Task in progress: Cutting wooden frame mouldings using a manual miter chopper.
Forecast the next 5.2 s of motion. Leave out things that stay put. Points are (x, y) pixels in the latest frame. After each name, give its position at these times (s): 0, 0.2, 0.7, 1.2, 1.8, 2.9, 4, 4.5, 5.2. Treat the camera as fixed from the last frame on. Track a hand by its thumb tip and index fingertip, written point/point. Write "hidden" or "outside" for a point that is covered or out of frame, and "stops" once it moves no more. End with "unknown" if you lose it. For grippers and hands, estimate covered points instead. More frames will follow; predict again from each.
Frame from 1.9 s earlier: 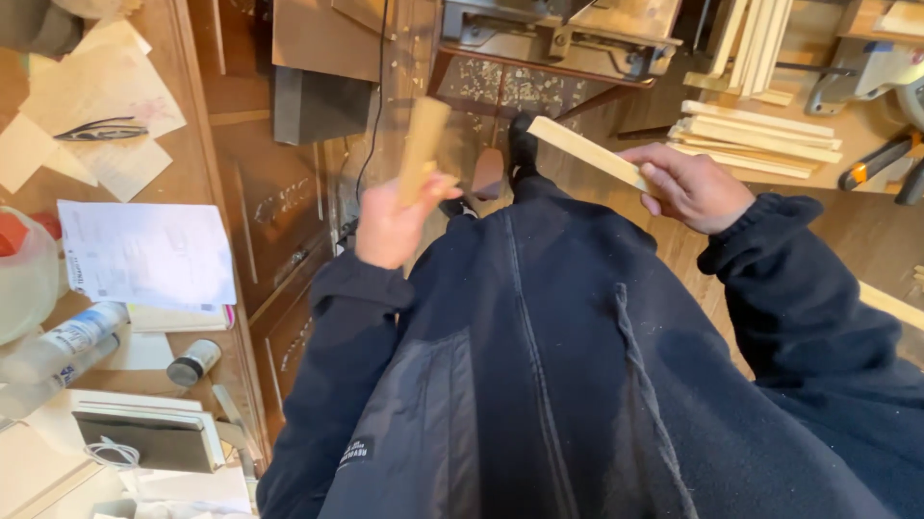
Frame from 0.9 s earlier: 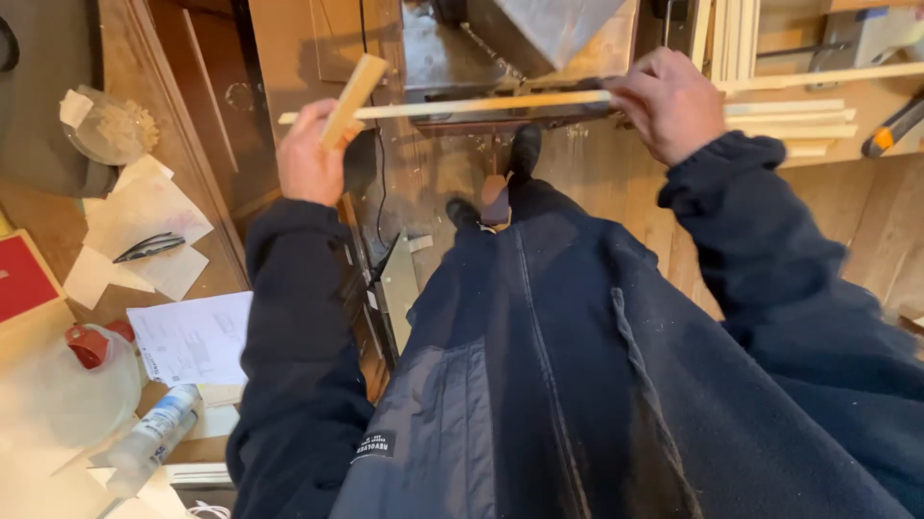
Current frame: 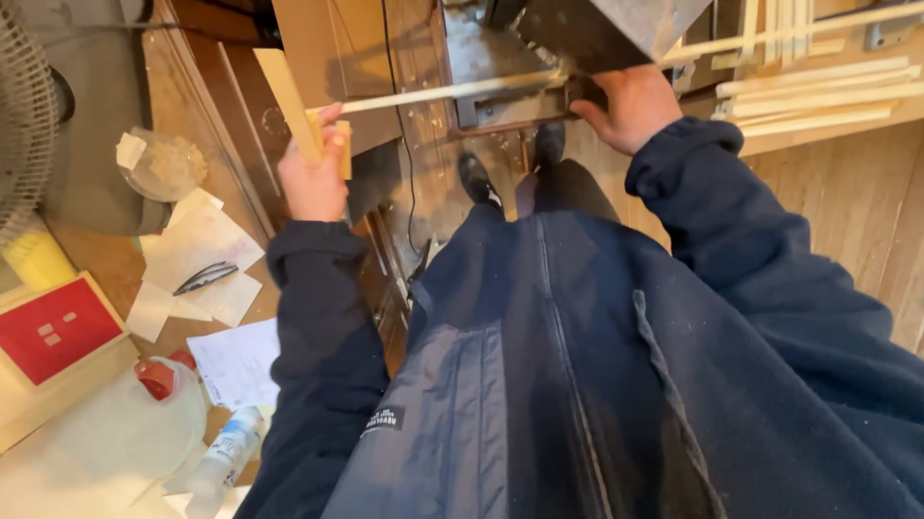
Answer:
long pale wooden moulding strip: (635, 61) (600, 71) (540, 95) (540, 95) (540, 95) (474, 103) (308, 143) stops
medium mitered wooden moulding piece: (299, 118) (311, 149) (398, 145) (473, 161) (490, 151) (375, 96) (339, 103) stops
short wooden offcut blocks: (342, 148) (357, 162) (436, 165) (497, 190) (537, 166) (500, 93) (501, 87) stops
left hand: (336, 136)/(335, 114) (362, 149)/(370, 135) (440, 158)/(455, 160) (501, 190)/(499, 204) (515, 190)/(516, 190) (408, 85)/(422, 69) (317, 116)/(297, 101) (317, 116)/(310, 99) (322, 107)/(316, 103)
right hand: (575, 106)/(585, 73) (562, 105)/(567, 61) (554, 131)/(559, 82) (488, 167)/(464, 166) (558, 129)/(530, 146) (518, 99)/(491, 61) (510, 98)/(486, 71) (506, 95)/(486, 71) (505, 93)/(485, 67)

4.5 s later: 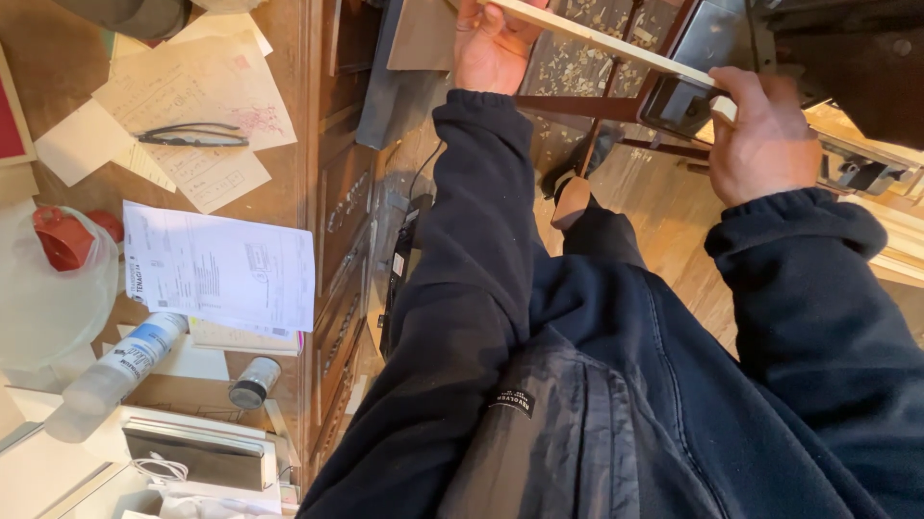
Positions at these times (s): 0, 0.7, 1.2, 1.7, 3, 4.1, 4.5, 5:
long pale wooden moulding strip: (715, 84) (699, 85) (703, 88) (730, 74) outside outside outside outside
medium mitered wooden moulding piece: (570, 29) (575, 27) (574, 24) hidden outside stops
short wooden offcut blocks: (723, 108) (725, 107) (733, 107) (727, 99) (725, 90) (741, 4) (722, 18) (707, 28)
left hand: (487, 18)/outside (496, 10)/(492, 0) (504, 9)/(507, 3) unknown
right hand: (719, 120)/(721, 83) (722, 117)/(723, 79) (723, 107)/(731, 73) (720, 99)/(731, 60) (719, 112)/(774, 30) (745, 87)/(765, 35) (742, 89)/(762, 28) (742, 72)/(764, 28)

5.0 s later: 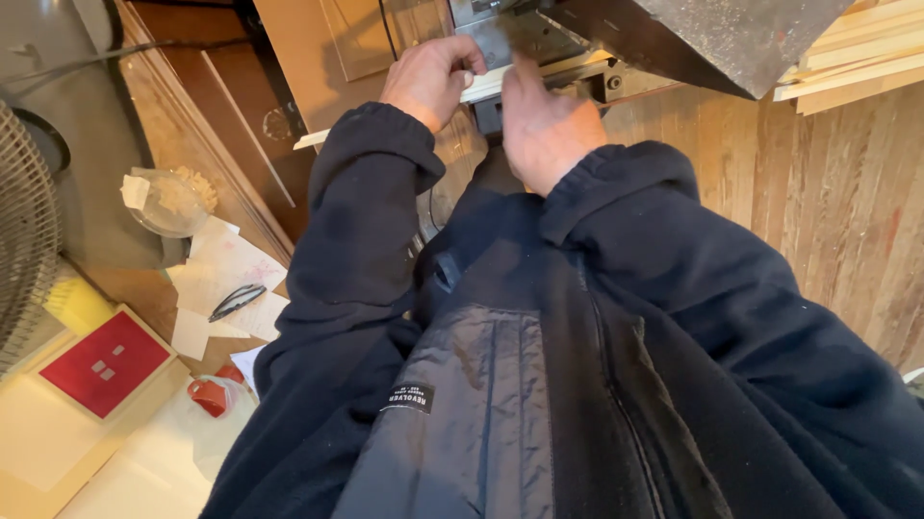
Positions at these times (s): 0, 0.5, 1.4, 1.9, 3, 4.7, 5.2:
long pale wooden moulding strip: (575, 69) (569, 66) (568, 65) (569, 64) (564, 64) (486, 117) (501, 112)
medium mitered wooden moulding piece: (321, 137) hidden hidden (338, 86) hidden hidden hidden
left hand: (467, 77)/(477, 66) (458, 76)/(469, 72) (471, 97)/(485, 67) (456, 103)/(486, 68) (459, 95)/(474, 70) unknown
right hand: (521, 116)/(516, 72) (517, 120)/(508, 71) (515, 126)/(504, 70) (514, 122)/(505, 68) (512, 130)/(501, 64) (511, 168)/(496, 111) (523, 167)/(512, 102)

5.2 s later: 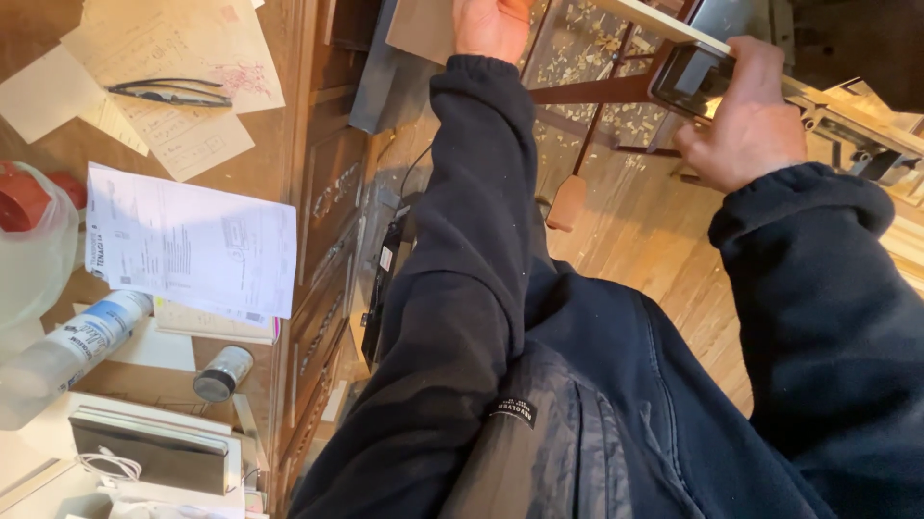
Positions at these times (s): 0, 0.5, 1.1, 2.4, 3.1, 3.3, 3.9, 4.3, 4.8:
long pale wooden moulding strip: (722, 49) (736, 34) (834, 66) (809, 62) (821, 55) (786, 66) (781, 75) (773, 67) (754, 69)
short wooden offcut blocks: hidden hidden hidden (732, 22) (731, 32) (731, 36) (732, 44) (750, 40) (746, 46)
right hand: (690, 124)/(743, 44) (689, 120)/(759, 28) (700, 119)/(778, 32) (719, 103)/(760, 24) (763, 96)/(806, 29) (890, 123)/(913, 106) (908, 157)/outside (913, 160)/outside (883, 147)/(911, 132)

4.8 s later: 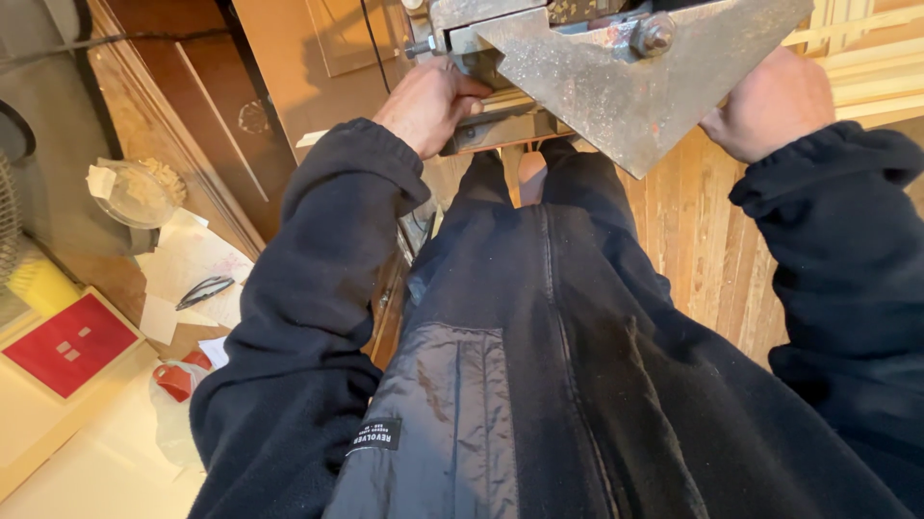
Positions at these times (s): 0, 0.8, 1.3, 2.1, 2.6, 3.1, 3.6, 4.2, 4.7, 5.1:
long pale wooden moulding strip: (523, 107) (531, 100) (531, 107) (540, 103) (782, 53) (774, 53) (796, 46) (761, 48) stops
right hand: (692, 96)/(718, 65) (699, 88)/(724, 51) (661, 222)/(650, 232) (669, 206)/(656, 183) (679, 87)/(671, 58) (648, 81)/(643, 59) (668, 80)/(669, 57) (646, 87)/(648, 56) stops

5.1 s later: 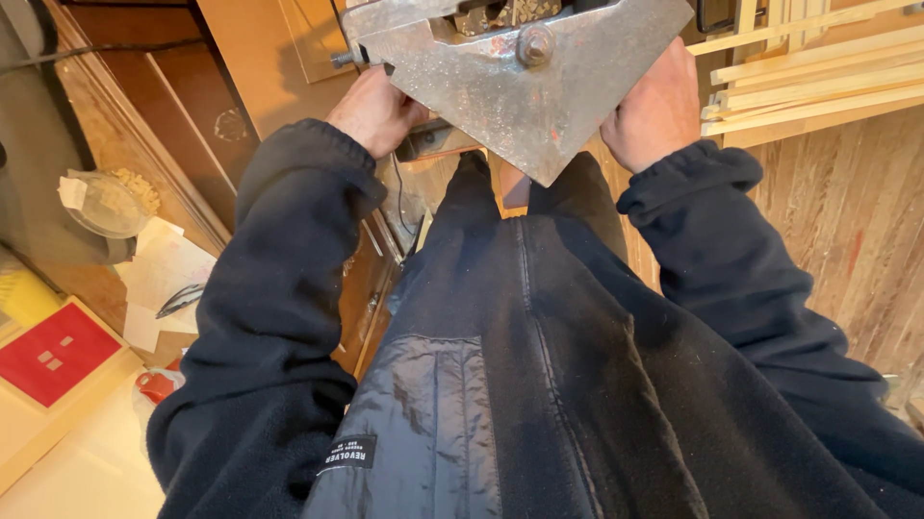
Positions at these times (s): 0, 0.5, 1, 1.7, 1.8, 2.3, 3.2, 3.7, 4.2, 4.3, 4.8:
long pale wooden moulding strip: (707, 48) (707, 56) (476, 107) (466, 105) (465, 105) (458, 103) (465, 100) stops
left hand: (431, 108)/(444, 80) (432, 113)/(442, 99) (436, 108)/(443, 94) (426, 101)/(424, 94) (427, 99)/(431, 93) (432, 99)/(436, 91) stops
right hand: (597, 91)/(602, 57) (599, 89)/(598, 52) (587, 75)/(603, 41) (594, 73)/(598, 44) (596, 74)/(599, 52) (605, 73)/(594, 54) (602, 79)/(599, 59) stops

